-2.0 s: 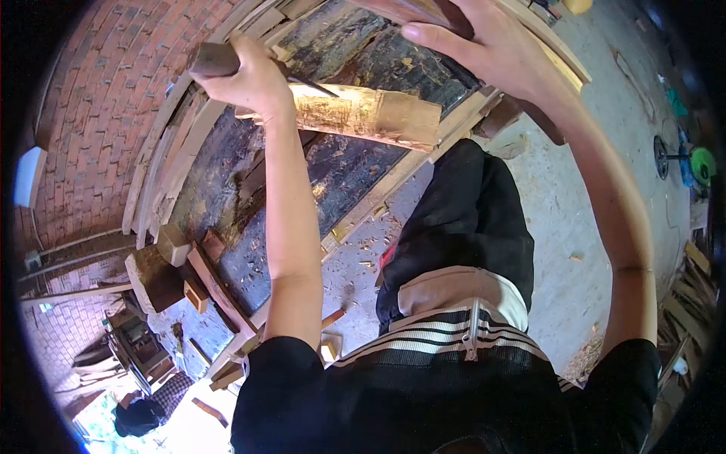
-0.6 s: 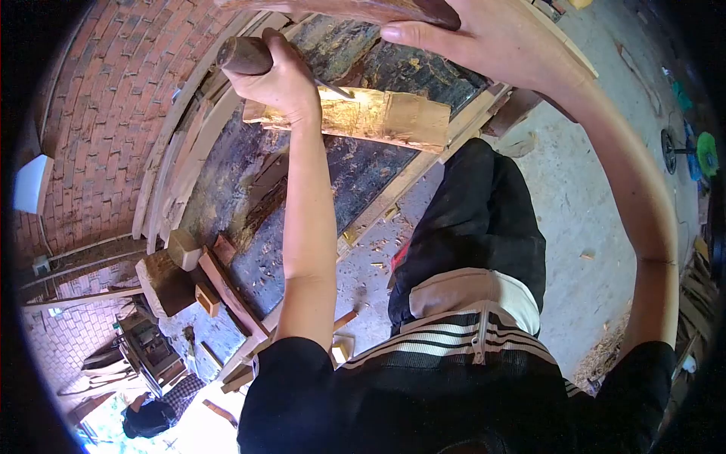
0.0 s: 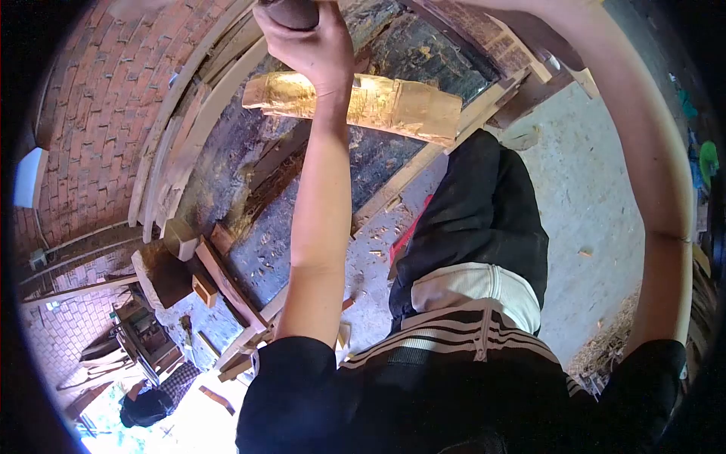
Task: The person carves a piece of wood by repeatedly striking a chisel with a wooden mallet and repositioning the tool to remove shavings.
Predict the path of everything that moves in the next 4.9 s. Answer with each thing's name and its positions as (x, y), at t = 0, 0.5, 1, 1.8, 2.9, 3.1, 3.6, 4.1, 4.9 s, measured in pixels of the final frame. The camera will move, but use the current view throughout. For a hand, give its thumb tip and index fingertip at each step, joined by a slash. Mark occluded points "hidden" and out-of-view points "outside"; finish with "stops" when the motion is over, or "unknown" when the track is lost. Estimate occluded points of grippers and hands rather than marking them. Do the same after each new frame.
chisel with dark wooden handle: (304, 32) (286, 67) (291, 47) (308, 63) (297, 74) (295, 76) (302, 57) (310, 55) (284, 61)
long wooden club mallet: (499, 16) (425, 2) (482, 12) (384, 4) (402, 12) (405, 14) outside outside (453, 13)
left hand: outside (291, 30)/(271, 37) (291, 3)/(274, 17) (320, 24)/(299, 25) unknown
right hand: outside (383, 26)/outside (411, 5)/outside (378, 33)/outside unknown

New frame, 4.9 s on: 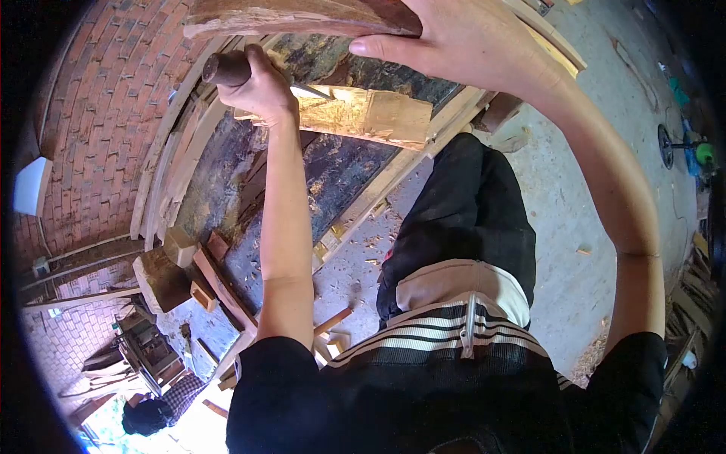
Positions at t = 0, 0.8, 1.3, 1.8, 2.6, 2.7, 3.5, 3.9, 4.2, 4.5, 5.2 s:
chisel with dark wooden handle: (261, 77) (244, 93) (270, 65) (280, 64) (257, 80) (261, 78) (236, 103) (255, 71) (281, 56) (291, 58) (265, 65)
long wooden club mallet: (380, 18) (388, 15) (306, 24) (464, 40) (454, 48) (430, 43) (391, 45) (424, 30) (424, 31) (430, 38) (432, 36)
left hand: (252, 44)/(248, 54) (234, 59)/(235, 67) (271, 30)/(267, 43) (284, 29)/(275, 40) (249, 48)/(250, 61) (258, 45)/(255, 56) (223, 74)/(224, 83) (251, 36)/(248, 46) (289, 19)/(277, 34) (297, 27)/(281, 36) (254, 37)/(254, 42)
right hand: (366, 42)/outside (372, 33)/outside (310, 21)/outside (275, 17)/outside (307, 23)/outside (280, 21)/outside (365, 73)/(364, 6) (384, 55)/outside outside (235, 25)/(241, 6) (384, 55)/outside

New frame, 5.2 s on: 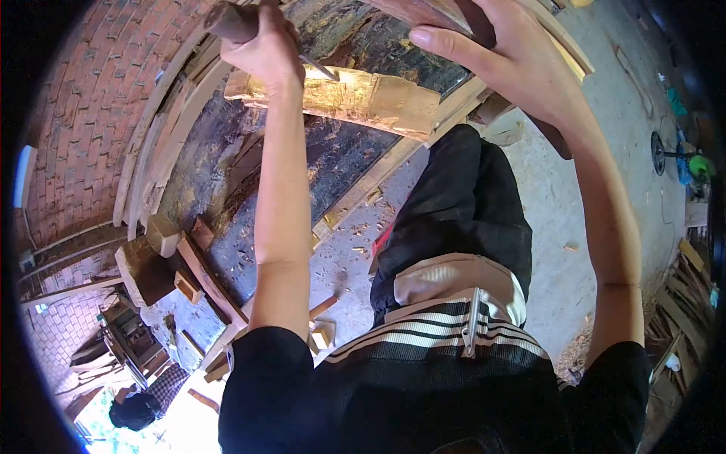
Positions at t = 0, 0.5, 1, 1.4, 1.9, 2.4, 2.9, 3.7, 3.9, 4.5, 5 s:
chisel with dark wooden handle: (267, 39) (360, 34) (308, 39) (301, 29) (398, 49) (401, 61) (388, 51) (361, 51) (363, 52) (349, 47) (199, 153)
long wooden club mallet: (471, 23) outside (455, 7) (475, 18) (491, 5) (518, 22) (508, 14) outside outside outside (430, 39)
left hand: (257, 7)/(256, 12) (395, 13)/outside (341, 9)/(320, 3) outside (434, 46)/(423, 29) (435, 57)/(423, 30) (424, 42)/(401, 28) (392, 31)/(365, 22) (396, 32)/(370, 22) (375, 21)/(350, 20) (191, 117)/(192, 133)
right hand: (420, 34)/outside outside (455, 51)/outside (470, 66)/(478, 1) (486, 76)/(489, 9) (504, 77)/(518, 21) (502, 68)/(510, 25) (465, 38)/outside (490, 22)/(488, 0) (432, 62)/(447, 6) (432, 53)/(441, 21)

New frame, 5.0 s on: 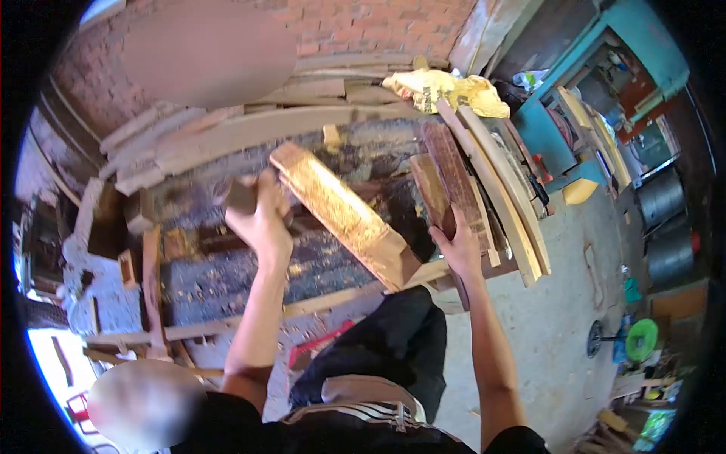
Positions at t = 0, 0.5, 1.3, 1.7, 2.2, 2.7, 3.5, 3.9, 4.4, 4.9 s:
chisel with dark wooden handle: (255, 204) (270, 227) (299, 219) (343, 189) (362, 195) (405, 223) (410, 226) (347, 182) (405, 217) (361, 183)
long wooden club mallet: (440, 218) (436, 211) (436, 211) (433, 209) (431, 203) (531, 257) (491, 243) (465, 250) (541, 260) (482, 253)
left hand: (269, 173)/(260, 186) (284, 198)/(278, 216) (324, 185)/(313, 201) (373, 160)/(363, 171) (392, 174)/(380, 170) (433, 221)/(424, 210) (437, 226)/(430, 216) (380, 169)/(373, 172) (430, 212)/(422, 200) (391, 173)/(384, 172)
right hand: (436, 231)/(455, 209) (375, 261)/(408, 227) (396, 278)/(426, 247) (436, 256)/(449, 236) (432, 242)/(442, 225) (496, 279)/(508, 251) (462, 290)/(488, 263) (439, 293)/(469, 261) (507, 289)/(512, 264) (457, 287)/(481, 259)

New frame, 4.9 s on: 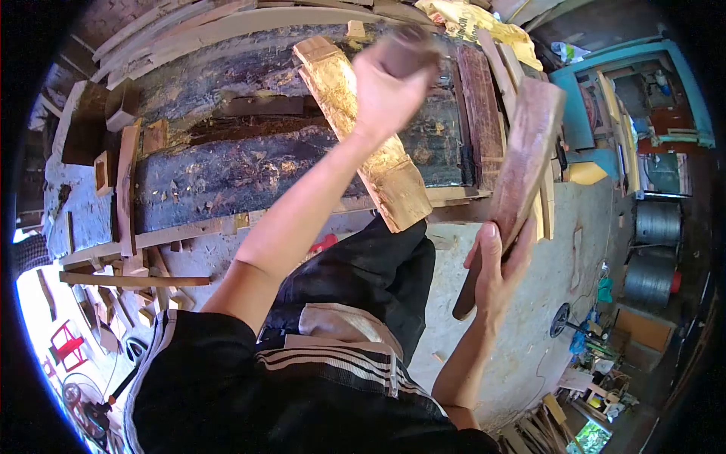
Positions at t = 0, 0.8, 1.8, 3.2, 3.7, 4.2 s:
chisel with dark wooden handle: (397, 70) (453, 141) (423, 102) (452, 137) (447, 150) (407, 74)
long wooden club mallet: (518, 191) (536, 166) (540, 192) (601, 219) (523, 179) (524, 189)
left hand: (438, 68)/(429, 65) (487, 148)/(482, 133) (459, 100)/(445, 86) (480, 138)/(478, 122) (474, 162)/(482, 141) (447, 67)/(435, 63)
right hand: (488, 221)/(514, 197) (509, 221)/(532, 191) (530, 224)/(536, 199) (572, 246)/(583, 197) (503, 219)/(550, 180) (503, 225)/(538, 189)

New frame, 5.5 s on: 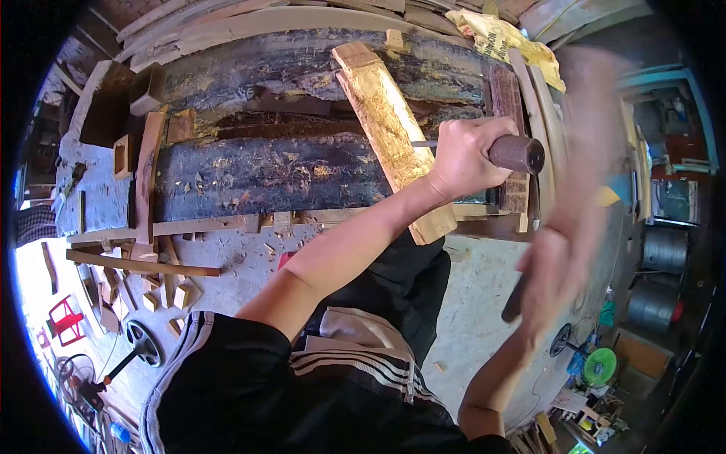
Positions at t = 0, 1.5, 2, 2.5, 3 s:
chisel with dark wooden handle: (480, 148) (465, 121) (471, 121) (486, 160) (472, 124)
long wooden club mallet: (573, 193) (551, 206) (574, 222) (561, 202) (562, 206)
left hand: (513, 155)/(508, 140) (499, 123)/(493, 115) (504, 127)/(499, 117) (509, 166)/(506, 153) (507, 123)/(500, 108)
right hand: (567, 248)/(579, 214) (529, 235)/(565, 200) (555, 258)/(568, 218) (533, 236)/(566, 207) (540, 238)/(571, 211)

